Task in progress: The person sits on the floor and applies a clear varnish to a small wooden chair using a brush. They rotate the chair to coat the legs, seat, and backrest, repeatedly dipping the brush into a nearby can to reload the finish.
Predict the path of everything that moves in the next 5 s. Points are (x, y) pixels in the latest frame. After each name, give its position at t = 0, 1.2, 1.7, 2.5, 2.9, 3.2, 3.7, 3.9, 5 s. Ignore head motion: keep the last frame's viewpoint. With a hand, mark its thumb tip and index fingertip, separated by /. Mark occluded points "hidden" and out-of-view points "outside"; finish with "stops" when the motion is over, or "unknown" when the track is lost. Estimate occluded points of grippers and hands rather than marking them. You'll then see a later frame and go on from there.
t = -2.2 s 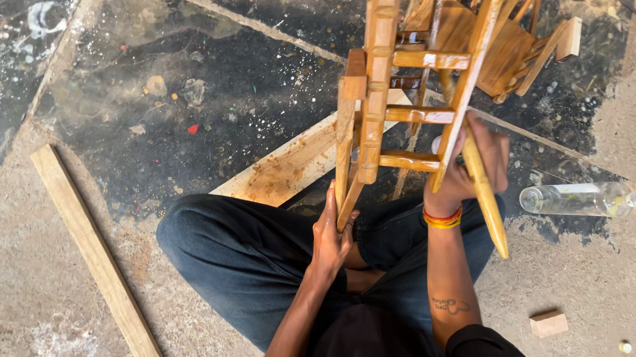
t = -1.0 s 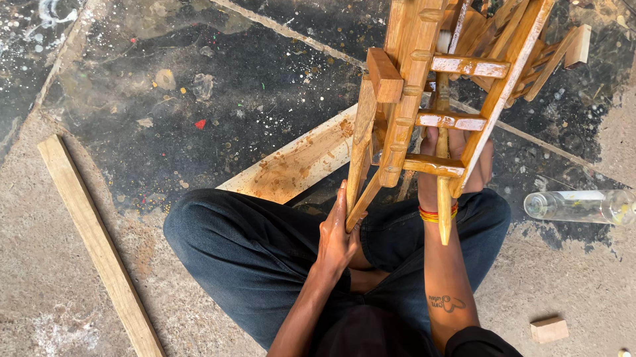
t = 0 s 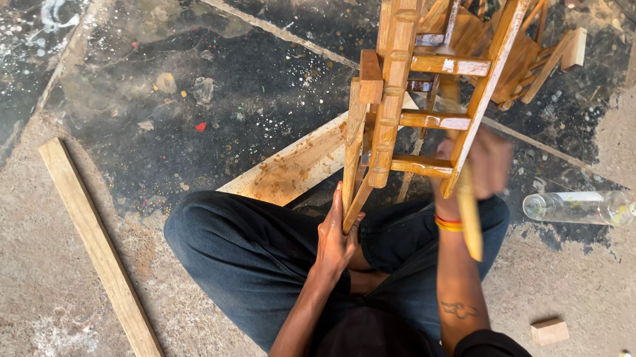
small wooden cart-like chair with railings: (409, 87) (394, 84) (401, 86) (351, 87) (360, 93) (353, 98) (360, 136) (358, 141) (353, 139)
long yellow-handled paintbrush: (462, 174) (581, 22) (571, 9) (583, 113) (570, 125) (556, 148) (506, 170) stops
left hand: (353, 218)/(337, 183) (362, 228)/(357, 216) (365, 232)/(360, 211) (326, 226)/(332, 221) (321, 229)/(337, 219) (338, 223)/(344, 222) (342, 220)/(342, 217) (332, 230)/(334, 217) (282, 205)/(307, 192)
right hand: (445, 134)/(460, 129) (604, 15)/(575, 36) outside (610, 135)/(589, 121) (574, 128)/(568, 124) (561, 147)/(552, 141) (492, 158)/(493, 158) (489, 157)/(490, 159) (490, 156)/(483, 162)

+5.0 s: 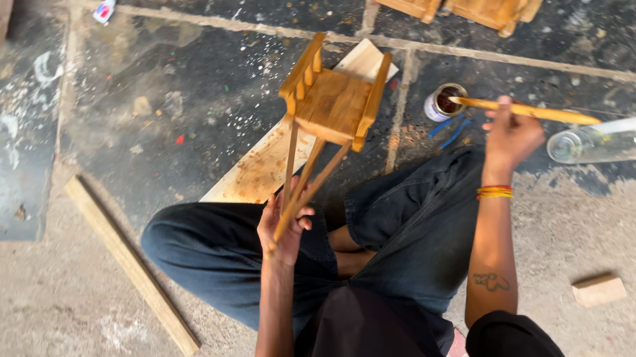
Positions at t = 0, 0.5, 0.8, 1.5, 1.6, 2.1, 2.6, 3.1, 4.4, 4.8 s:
small wooden cart-like chair with railings: (331, 114) (321, 104) (317, 95) (280, 114) (273, 122) (279, 142) (279, 145) (277, 146) stops
long yellow-handled paintbrush: (525, 110) (526, 115) (528, 118) (508, 134) (514, 133) (400, 141) (371, 142) (363, 149) (375, 192) (369, 194)
left hand: (269, 196)/(297, 178) (298, 169)/(256, 159) (264, 132)/(244, 119) (189, 150)/(196, 111) (179, 167)/(192, 121) (204, 178)/(219, 131) (218, 178)/(232, 131) (226, 171)/(240, 129) (253, 170)/(259, 128) (251, 169)/(259, 126)
right hand: (503, 96)/(498, 103) (509, 100)/(501, 108) (511, 103)/(502, 111) (493, 129)/(501, 122) (500, 127)/(506, 119) (380, 136)/(383, 121) (357, 137)/(356, 125) (356, 143)/(356, 134) (354, 166)/(359, 155) (348, 165)/(349, 151)

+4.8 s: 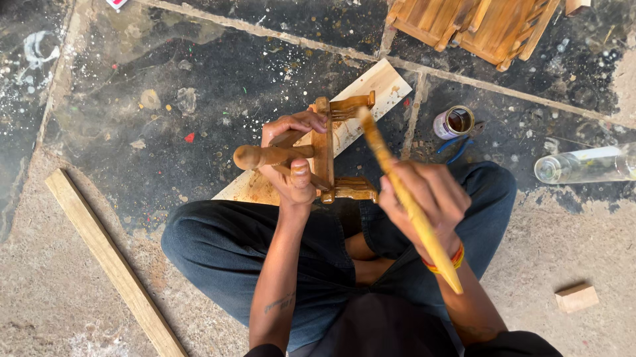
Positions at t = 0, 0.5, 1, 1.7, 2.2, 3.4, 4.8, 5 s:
long yellow-handled paintbrush: (407, 198) (383, 185) (489, 188) (460, 168) (530, 130) (470, 177) (447, 155) (450, 159)
left hand: (304, 166)/(301, 126) (311, 166)/(308, 127) (169, 139)/(210, 121) (175, 139)/(219, 122) (183, 141)/(226, 127) (177, 143)/(222, 132) (181, 139)/(226, 126) (182, 138)/(228, 126)
right hand: (384, 170)/(392, 156) (367, 166)/(375, 153) (461, 175)/(474, 161) (419, 154)/(422, 142) (504, 128)/(507, 122) (451, 168)/(453, 160) (420, 151)/(426, 141) (419, 157)/(424, 144)

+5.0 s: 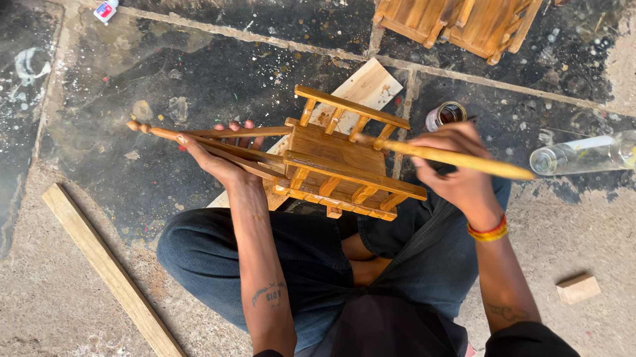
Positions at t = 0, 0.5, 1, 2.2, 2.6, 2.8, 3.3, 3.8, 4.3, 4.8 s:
small wooden cart-like chair with railings: (323, 159) (325, 160) (327, 160) (306, 144) (301, 146) (302, 146) (298, 152) (296, 156) stops
long yellow-handled paintbrush: (442, 156) (396, 144) (405, 156) (501, 128) (497, 130) (518, 139) (511, 152) (423, 112) (416, 114) (412, 115)
left hand: (176, 147)/(221, 133) (180, 142)/(224, 132) (183, 141)/(228, 132) (178, 160)/(210, 135) (178, 162)/(201, 131) (176, 161)/(201, 130) (177, 169)/(200, 131) (174, 170)/(202, 138) (176, 162)/(204, 136) (175, 165)/(202, 142)
right hand: (412, 155)/(416, 142) (377, 147)/(377, 135) (372, 144)/(373, 134) (487, 123)/(492, 117) (483, 128)/(486, 122) (501, 134)/(502, 128) (491, 147)/(491, 136) (406, 110)/(404, 108) (403, 108)/(404, 105) (400, 112)/(399, 110)

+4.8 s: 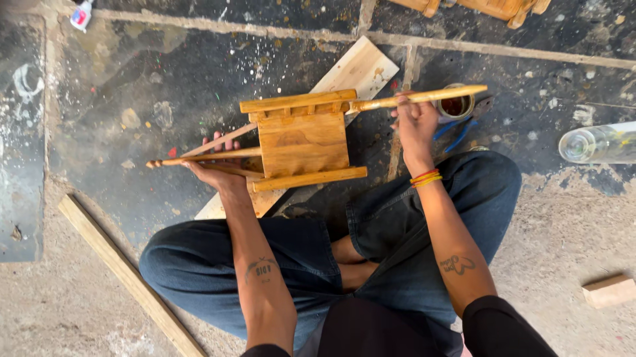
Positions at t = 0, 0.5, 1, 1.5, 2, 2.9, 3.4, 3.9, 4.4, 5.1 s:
small wooden cart-like chair with railings: (295, 146) (293, 145) (294, 144) (294, 144) (297, 145) (309, 152) (312, 163) (312, 166) stops
long yellow-handled paintbrush: (417, 97) (411, 109) (399, 124) (466, 128) (441, 128) (539, 100) (579, 114) (538, 144) (495, 222) (490, 232)
left hand: (176, 164)/(202, 137) (184, 166)/(208, 143) (185, 169)/(208, 144) (164, 161)/(174, 133) (167, 158)/(185, 136) (164, 163)/(193, 141) (156, 171)/(190, 149) (153, 171)/(186, 152) stops
right hand: (404, 95)/(403, 92) (399, 112)/(398, 104) (385, 124)/(385, 113) (439, 125)/(438, 119) (420, 129)/(425, 123) (512, 95)/(520, 90) (562, 105)/(558, 108) (538, 143)/(522, 142) (444, 207)/(452, 188) (443, 212)/(435, 206)

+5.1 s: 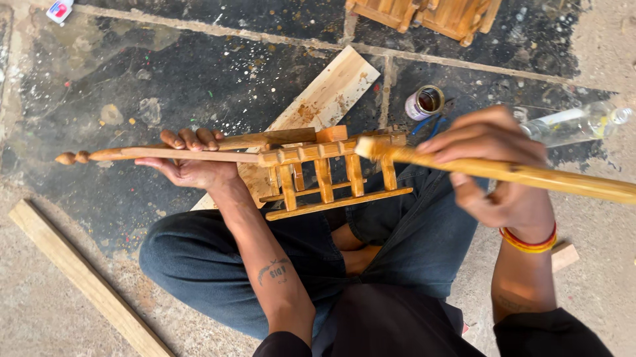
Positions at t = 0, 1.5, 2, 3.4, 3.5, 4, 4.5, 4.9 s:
long yellow-handled paintbrush: (497, 171) (487, 142) (493, 136) (515, 135) (526, 140) (488, 145) (453, 165) (487, 146)
right hand: (454, 163)/(447, 159) (431, 140)/(434, 133) (440, 133)/(444, 130) (477, 127)/(477, 128) (487, 132)/(485, 128) (422, 138)/(428, 140) (405, 156)/(410, 149) (421, 131)/(425, 131)

